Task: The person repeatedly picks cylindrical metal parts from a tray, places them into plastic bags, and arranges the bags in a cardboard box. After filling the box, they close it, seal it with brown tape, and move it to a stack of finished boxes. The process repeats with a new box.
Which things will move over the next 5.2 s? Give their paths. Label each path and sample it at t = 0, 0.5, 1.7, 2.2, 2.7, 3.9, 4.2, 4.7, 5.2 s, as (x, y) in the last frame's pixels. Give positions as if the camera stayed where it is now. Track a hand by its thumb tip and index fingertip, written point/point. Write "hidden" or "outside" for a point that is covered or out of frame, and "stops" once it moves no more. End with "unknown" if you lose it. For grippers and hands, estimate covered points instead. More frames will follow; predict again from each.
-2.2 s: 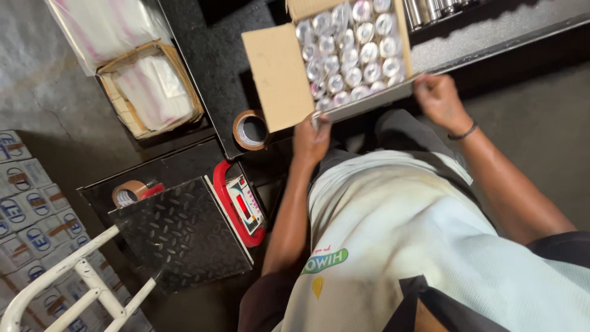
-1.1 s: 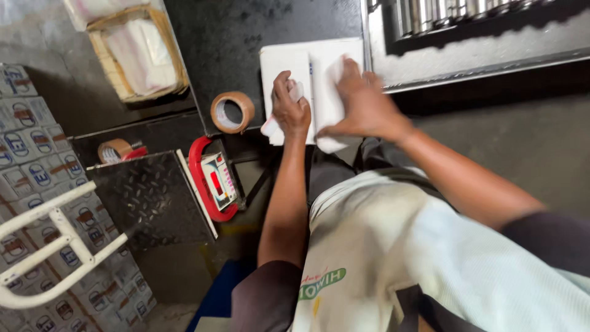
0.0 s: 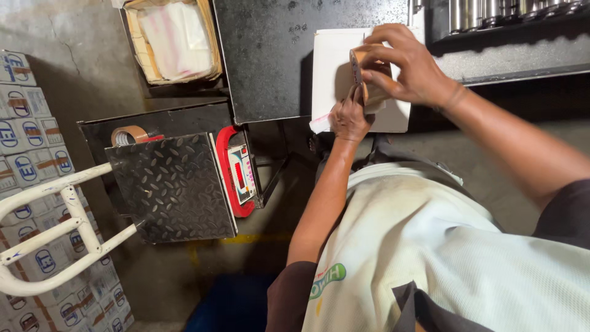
white printed cardboard box: (361, 80) (362, 81) (365, 86) (361, 88) (361, 88) (361, 88) (361, 88) (374, 82) (178, 206)
brown tape roll: (371, 77) hidden (307, 156) (306, 139) (350, 154) (348, 147) (289, 131) (261, 96) (261, 96)
folded bunch of plastic bags: (323, 123) (337, 121) (308, 180) (318, 159) (337, 170) (312, 168) (298, 189) (270, 206) (242, 223)
left hand: (373, 105)/(360, 78) (377, 99)/(346, 88) (323, 168)/(311, 160) (327, 152)/(317, 149) (360, 170)/(351, 164) (325, 167)/(321, 163) (304, 165)/(307, 162) (345, 131)/(351, 137) (237, 213)/(247, 208)
right hand: (370, 80)/(367, 59) (354, 19)/outside (340, 142)/(335, 132) (318, 136)/(315, 129) (353, 33)/(358, 26) (333, 122)/(335, 130) (280, 150)/(283, 140) (424, 14)/(401, 25) (168, 117)/(176, 124)

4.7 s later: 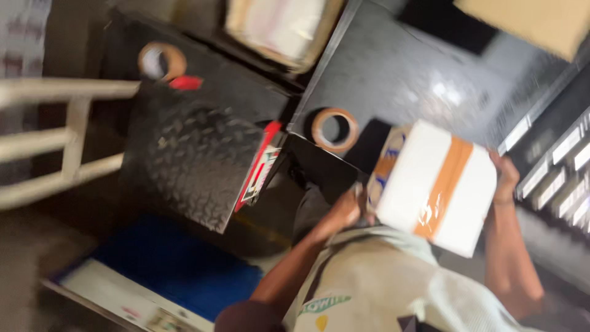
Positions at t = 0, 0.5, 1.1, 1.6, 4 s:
white printed cardboard box: (433, 186) (194, 187) (176, 172) (243, 225) outside
folded bunch of plastic bags: (258, 208) (223, 208) (183, 199) (277, 209) outside
left hand: (371, 195)/(370, 199) (226, 200)/(235, 196) (169, 180)/(173, 172) (266, 208)/(270, 198) outside
right hand: (499, 152)/(474, 143) (232, 85)/(232, 93) (205, 67)/(203, 75) (209, 132)/(205, 127) outside

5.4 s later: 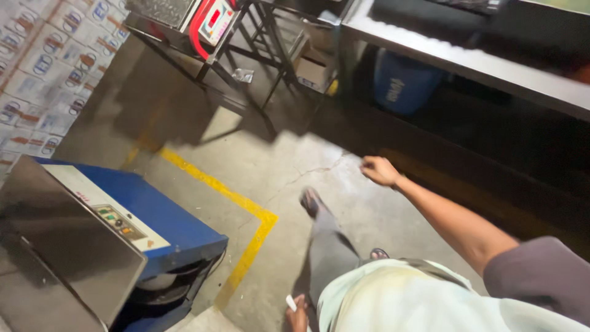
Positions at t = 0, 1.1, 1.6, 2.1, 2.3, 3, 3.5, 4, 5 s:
folded bunch of plastic bags: (292, 303) (296, 0) (311, 7) (305, 22) (326, 23) outside outside (306, 22) (326, 6)
clear plastic bag: hidden hidden hidden hidden outside outside (345, 3) (332, 15) hidden
shiny metal cylinder: hidden hidden hidden hidden hidden (412, 21) (344, 5) (332, 15) hidden
left hand: (304, 283)/(304, 283) (313, 10)/(315, 4) (324, 9)/(324, 9) (315, 10)/(320, 15) (329, 2)/(335, 6) outside outside (321, 7)/(327, 14) outside/(342, 3)
right hand: (358, 171)/(359, 169) (343, 39)/(358, 26) outside outside outside (404, 24)/(410, 35) outside (331, 23)/(339, 12) outside

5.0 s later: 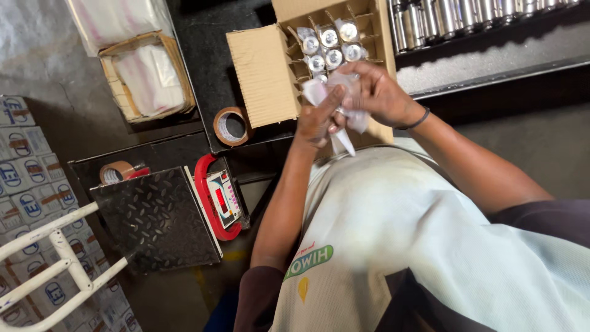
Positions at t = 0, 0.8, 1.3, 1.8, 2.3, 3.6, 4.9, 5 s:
folded bunch of plastic bags: (327, 113) (359, 98) (300, 138) (323, 80) (323, 82) (343, 117) (326, 117) (326, 123)
clear plastic bag: (350, 100) (328, 83) (310, 103) hidden hidden hidden hidden hidden
shiny metal cylinder: hidden (346, 76) (310, 103) hidden hidden hidden hidden hidden
clear plastic bag: hidden hidden hidden (318, 68) (340, 74) hidden (350, 99) (350, 99)
shiny metal cylinder: hidden hidden hidden (410, 29) (414, 27) hidden (350, 99) (350, 99)
clear plastic bag: hidden hidden hidden hidden hidden (365, 90) (394, 94) (373, 96)
shiny metal cylinder: hidden hidden hidden hidden hidden hidden (411, 101) (382, 94)
left hand: (343, 94)/(343, 93) (346, 87)/(349, 81) (299, 120)/(305, 116) (341, 85)/(333, 81) (333, 84)/(331, 83) (339, 89)/(342, 81) (334, 83)/(339, 92) (329, 92)/(330, 95)
right hand: (359, 98)/(347, 72) (363, 91)/(360, 80) (320, 110)/(306, 90) (358, 94)/(360, 85) (408, 42)/(423, 50) (369, 79)/(369, 76) (397, 97)/(388, 87) (388, 109)/(385, 84)

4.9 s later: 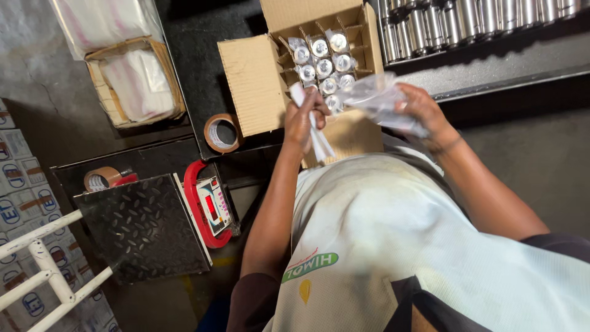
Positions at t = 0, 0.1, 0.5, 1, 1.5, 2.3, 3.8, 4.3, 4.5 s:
folded bunch of plastic bags: (310, 122) (311, 128) (335, 118) (330, 100) (321, 100) (328, 92) (318, 94) (304, 98) (310, 93)
clear plastic bag: (376, 100) (356, 101) (297, 111) hidden hidden hidden hidden hidden hidden
shiny metal cylinder: (392, 107) (365, 100) (297, 111) hidden hidden hidden hidden hidden hidden
clear plastic bag: hidden hidden hidden (370, 90) (353, 83) (355, 65) hidden hidden hidden
clear plastic bag: hidden hidden hidden hidden hidden hidden (331, 93) (318, 85) (327, 69)
shiny metal cylinder: hidden hidden hidden hidden hidden hidden hidden outside (377, 42)
left hand: (317, 88)/(322, 97) (313, 97)/(314, 100) (327, 96)/(330, 85) (349, 104)/(343, 101) (334, 94)/(324, 103) (343, 92)/(341, 82) (333, 94)/(327, 100) (313, 96)/(309, 97) (323, 88)/(321, 84)
right hand: (378, 103)/(370, 93) (370, 114)/(367, 90) (354, 97)/(355, 87) (386, 105)/(395, 72) (440, 68)/(459, 48) (403, 90)/(396, 85) (347, 107)/(346, 84) (395, 1)/(418, 5) (394, 30)/(384, 57)

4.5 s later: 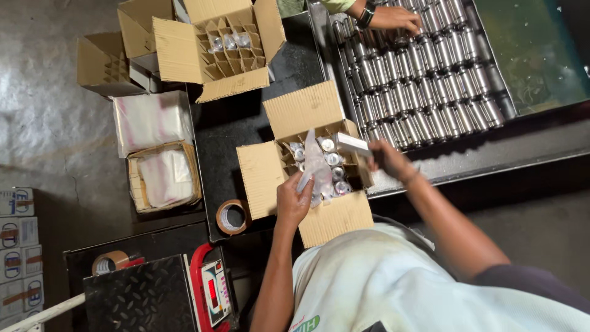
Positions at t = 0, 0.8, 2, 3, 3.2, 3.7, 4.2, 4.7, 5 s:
folded bunch of plastic bags: (303, 182) (283, 224) hidden hidden hidden hidden hidden hidden hidden
clear plastic bag: (316, 164) (289, 175) (290, 174) hidden hidden hidden hidden hidden hidden
shiny metal cylinder: (354, 145) (291, 173) (290, 174) hidden hidden hidden hidden hidden hidden
clear plastic bag: hidden hidden (310, 177) (298, 177) (287, 158) (301, 157) (305, 164) stops
shiny metal cylinder: hidden hidden (375, 141) (306, 174) (288, 158) (301, 157) (305, 164) stops
left hand: (313, 178)/(311, 175) (274, 198)/(279, 203) (305, 183)/(300, 193) (283, 202)/(291, 210) (283, 209)/(291, 215) (217, 207)/(220, 207) (178, 173)/(162, 165) (178, 172)/(168, 168) (165, 172)/(163, 166)
right hand: (364, 137)/(360, 155) (287, 178)/(288, 169) (354, 171)/(363, 156) (307, 174)/(309, 163) (293, 166)/(285, 157) (302, 169)/(296, 151) (321, 185)/(316, 171) stops

